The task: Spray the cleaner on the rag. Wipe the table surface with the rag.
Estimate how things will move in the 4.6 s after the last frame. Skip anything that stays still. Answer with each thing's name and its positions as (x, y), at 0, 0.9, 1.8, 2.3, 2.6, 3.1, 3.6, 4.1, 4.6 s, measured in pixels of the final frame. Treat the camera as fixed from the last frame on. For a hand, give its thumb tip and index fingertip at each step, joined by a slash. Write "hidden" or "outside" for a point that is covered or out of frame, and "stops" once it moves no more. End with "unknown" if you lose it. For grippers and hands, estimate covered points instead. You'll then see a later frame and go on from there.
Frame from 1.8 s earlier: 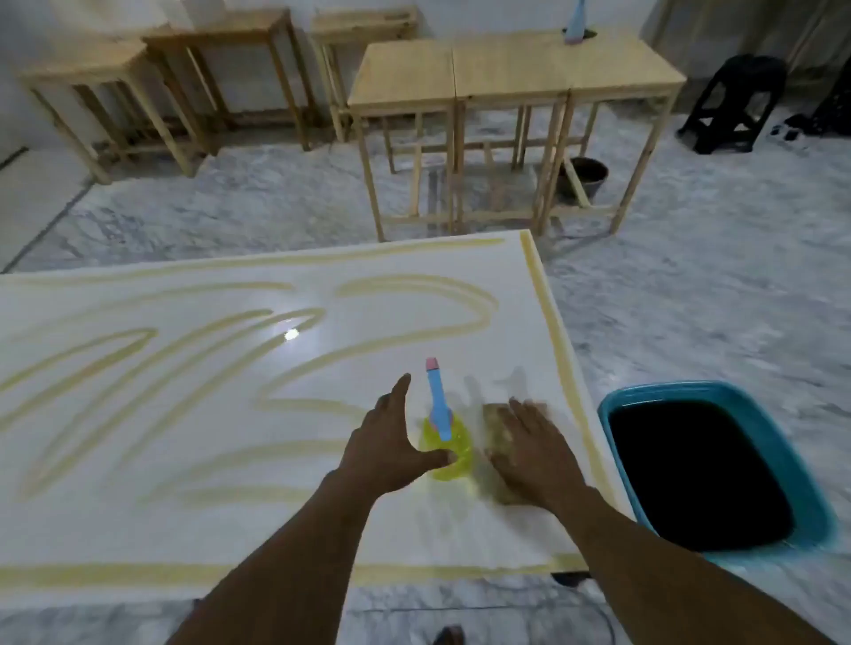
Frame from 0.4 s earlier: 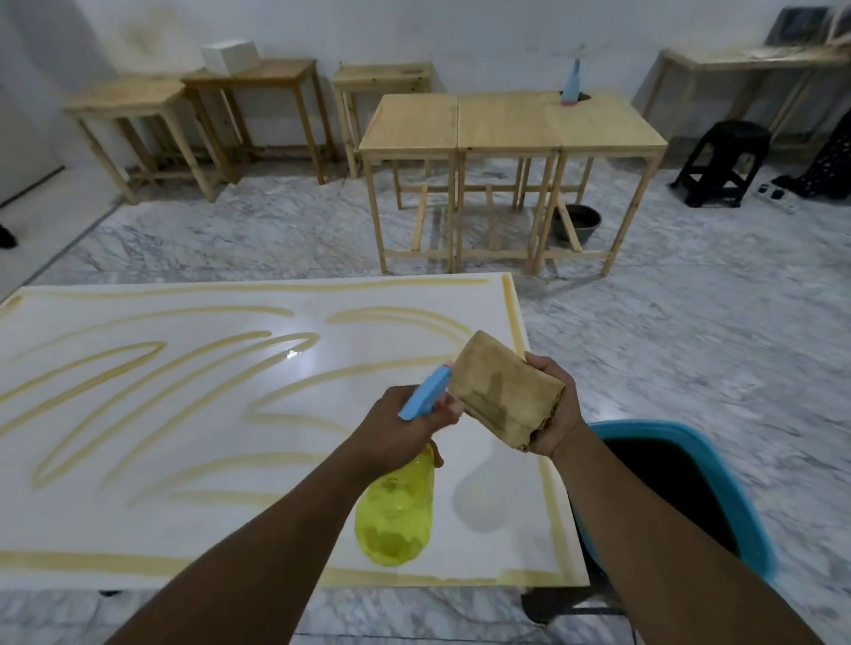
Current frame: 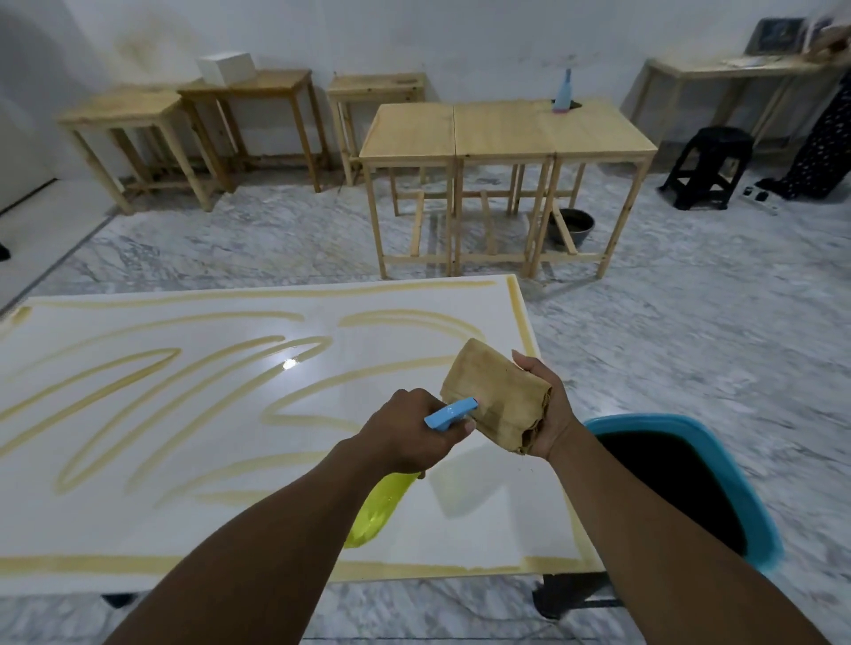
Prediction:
yellow spray bottle with blue nozzle: (384, 495) (354, 403) (351, 388) (280, 495) (284, 468) (308, 397) (264, 457) (183, 569) (260, 409)
folded tan rag: (496, 395) (471, 325) (457, 342) (383, 483) (406, 421) (422, 298) (400, 364) (316, 507) (393, 306)
left hand: (471, 419)/(439, 442) (397, 332)/(386, 352) (380, 329)/(377, 342) (322, 407)/(321, 420) (322, 386)/(320, 399) (338, 333)/(336, 350) (301, 381)/(299, 396) (232, 463)/(230, 480) (290, 337)/(287, 351)
right hand: (511, 358)/(476, 376) (478, 314)/(464, 302) (450, 351)/(439, 340) (383, 490)/(359, 469) (415, 413)/(407, 416) (431, 298)/(421, 289) (393, 381)/(387, 364) (318, 517)/(297, 504) (398, 304)/(394, 300)

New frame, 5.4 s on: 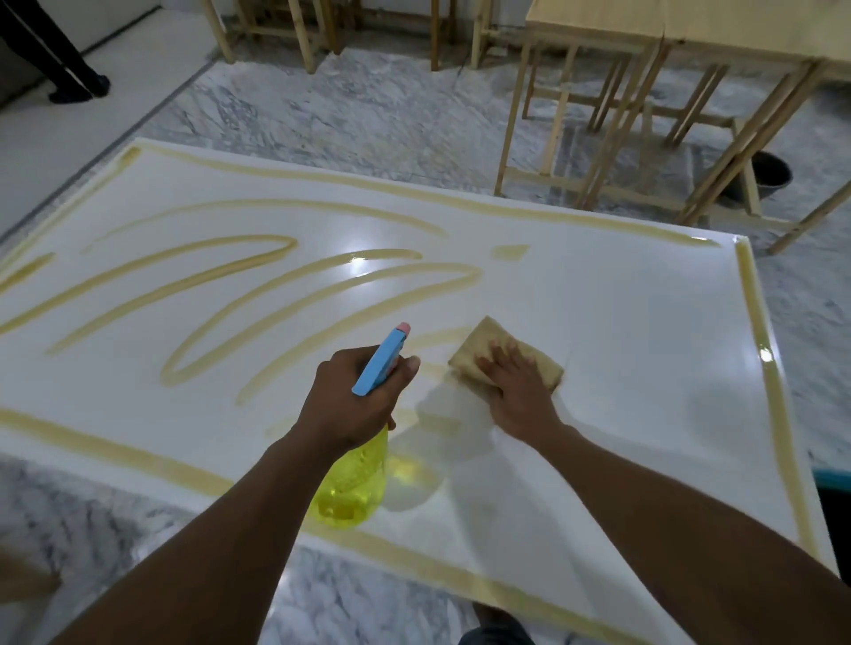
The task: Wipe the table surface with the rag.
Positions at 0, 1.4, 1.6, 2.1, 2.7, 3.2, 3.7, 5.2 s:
yellow spray bottle with blue nozzle: (355, 472) (339, 357) (317, 382) (147, 601) (204, 460) (270, 333) (173, 436) (215, 314)
folded tan rag: (503, 359) (511, 235) (496, 259) (380, 454) (430, 325) (434, 213) (382, 332) (407, 218)
left hand: (413, 358)/(391, 381) (394, 271)/(379, 295) (372, 292)/(359, 314) (235, 462)/(222, 481) (291, 350)/(274, 376) (330, 253)/(307, 278) (246, 331)/(229, 356) (279, 236)/(261, 261)
right hand: (496, 383)/(479, 359) (502, 253)/(495, 241) (490, 281)/(479, 265) (369, 498)/(357, 455) (438, 323)/(431, 308) (448, 224)/(441, 214) (371, 367)/(365, 341) (405, 239)/(395, 228)

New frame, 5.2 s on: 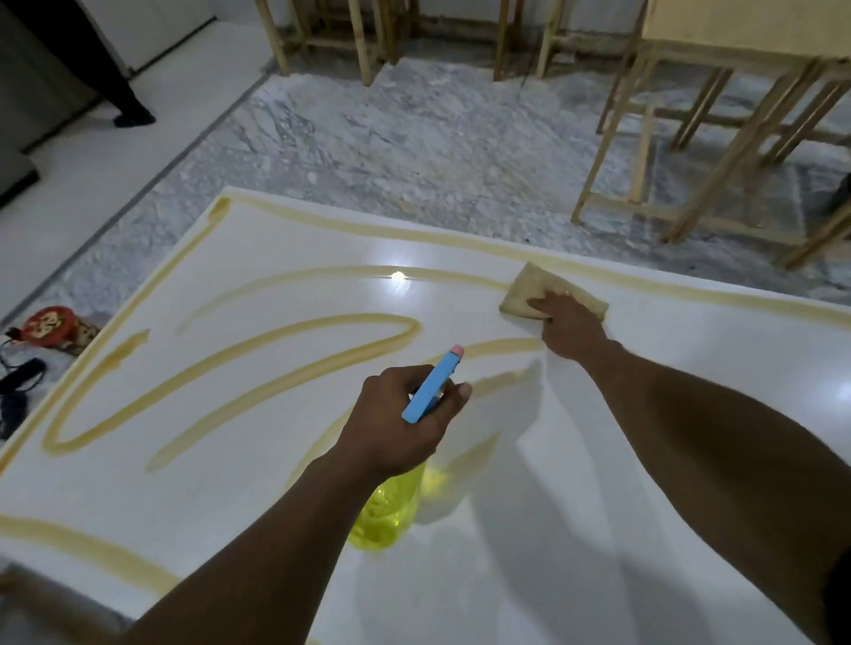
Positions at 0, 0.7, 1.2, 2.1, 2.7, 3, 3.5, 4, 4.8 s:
yellow spray bottle with blue nozzle: (391, 500) outside outside outside (304, 463) (329, 424) (245, 568) outside (224, 469)
folded tan rag: (549, 297) (438, 587) (442, 589) (459, 613) (507, 245) (517, 281) (445, 410) (325, 608) (434, 233)
left hand: (466, 384)/(436, 411) outside outside outside (382, 347)/(347, 377) (409, 321)/(382, 346) (338, 438)/(313, 459) outside (302, 349)/(285, 373)
right hand: (547, 324)/(530, 305) outside/(409, 584) (473, 591)/(440, 547) (472, 595)/(444, 558) (523, 245)/(505, 239) (514, 311)/(503, 288) (438, 454)/(420, 413) (357, 633)/(327, 606) (454, 246)/(442, 234)

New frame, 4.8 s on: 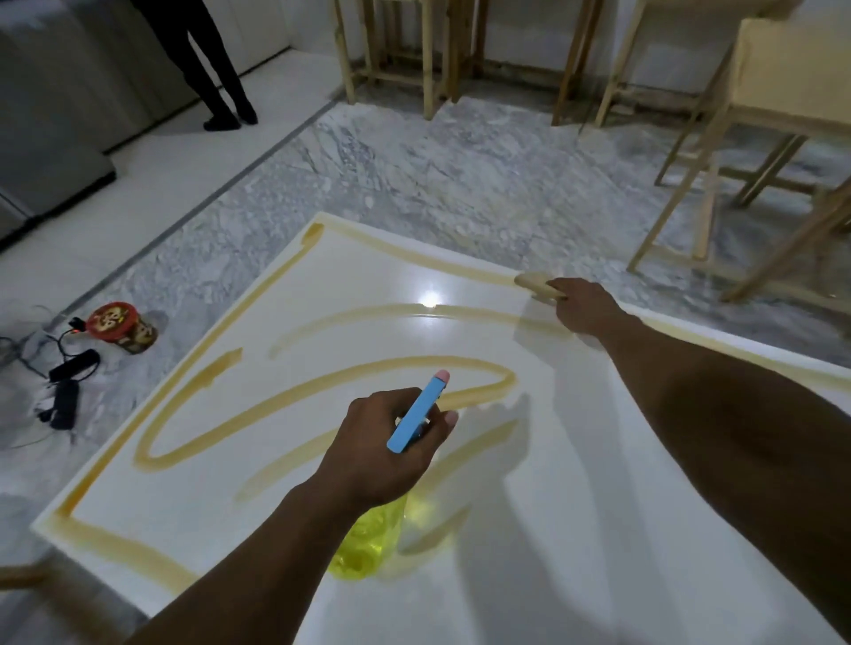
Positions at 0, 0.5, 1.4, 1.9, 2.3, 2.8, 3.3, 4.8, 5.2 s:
yellow spray bottle with blue nozzle: (370, 533) (320, 613) outside (322, 531) (267, 579) outside outside (205, 480) (179, 481)
folded tan rag: (540, 286) (500, 398) (459, 498) (508, 278) (479, 361) (344, 599) (381, 576) (421, 307) (423, 314)
left hand: (451, 409)/(427, 432) (412, 477)/(383, 496) (331, 571)/(292, 596) (404, 412)/(378, 434) (356, 451)/(332, 474) outside outside (295, 380)/(274, 400) (268, 386)/(250, 404)
right hand: (563, 302)/(546, 287) (493, 443)/(481, 408) (474, 493)/(460, 469) (524, 292)/(514, 282) (466, 403)/(462, 365) outside/(318, 581) (410, 578)/(378, 554) (412, 308)/(410, 291) (407, 318)/(407, 304)

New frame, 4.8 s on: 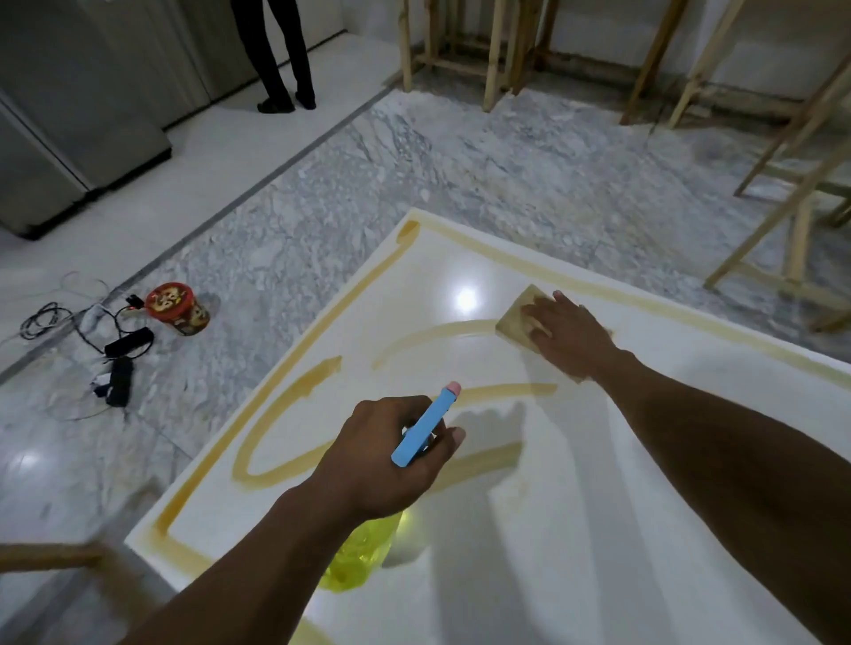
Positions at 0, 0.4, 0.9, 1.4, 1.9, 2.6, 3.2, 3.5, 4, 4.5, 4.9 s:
yellow spray bottle with blue nozzle: (366, 543) (327, 536) (241, 572) (252, 613) outside outside outside outside outside outside outside
folded tan rag: (543, 327) (542, 334) (438, 536) (538, 474) (554, 382) outside (655, 318) (603, 417) outside outside (836, 456)
left hand: (462, 424)/(432, 444) (422, 424)/(396, 442) (348, 452)/(318, 474) (375, 493)/(336, 511) (444, 534)/(411, 556) outside (577, 574)/(542, 603) (536, 599)/(500, 621) outside outside (737, 639)/outside
right hand: (535, 328)/(528, 307) (526, 339)/(520, 320) (420, 551)/(405, 508) (578, 439)/(533, 439) (533, 407)/(528, 374) outside/(529, 632) (684, 342)/(652, 312) (581, 451)/(569, 411) outside outside/(693, 621) (838, 450)/(806, 436)

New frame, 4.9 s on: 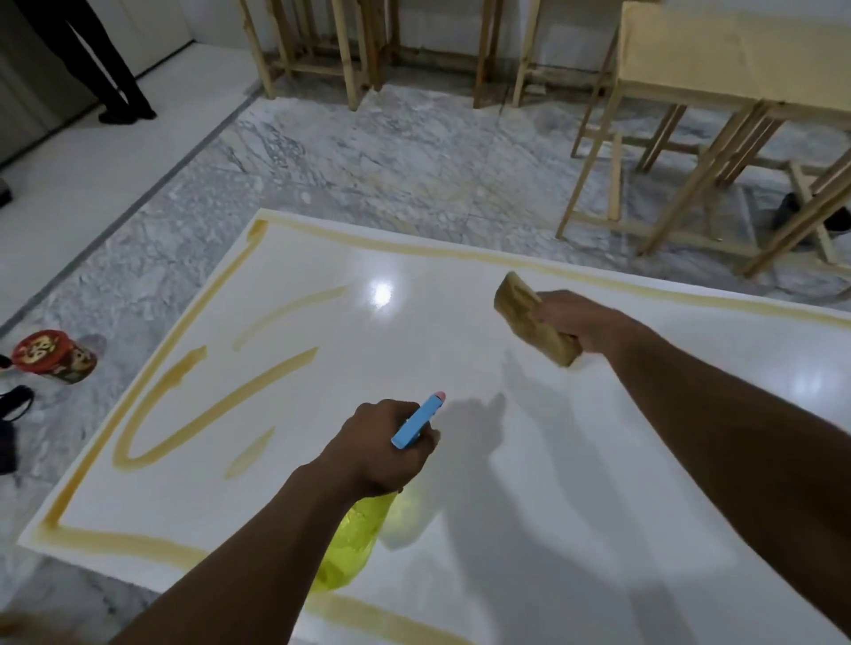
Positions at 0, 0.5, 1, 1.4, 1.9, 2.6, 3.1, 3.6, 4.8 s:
yellow spray bottle with blue nozzle: (356, 528) (343, 538) outside outside (202, 629) (71, 447) (66, 443) (21, 522) (90, 447)
folded tan rag: (533, 321) (516, 330) (434, 575) (436, 544) (345, 414) (306, 244) (318, 307) (222, 470) (340, 314)
left hand: (434, 427)/(412, 445) (405, 434)/(396, 444) outside (288, 632)/(265, 643) (301, 506)/(273, 525) (159, 356)/(116, 373) (148, 359)/(134, 375) (100, 411)/(85, 431) (174, 370)/(165, 376)
right hand: (530, 315)/(520, 313) (508, 361)/(500, 333) (423, 620)/(405, 562) (456, 526)/(434, 518) (356, 397)/(342, 406) (302, 239)/(304, 248) (313, 334)/(305, 308) (199, 520)/(209, 490) (325, 332)/(316, 308)

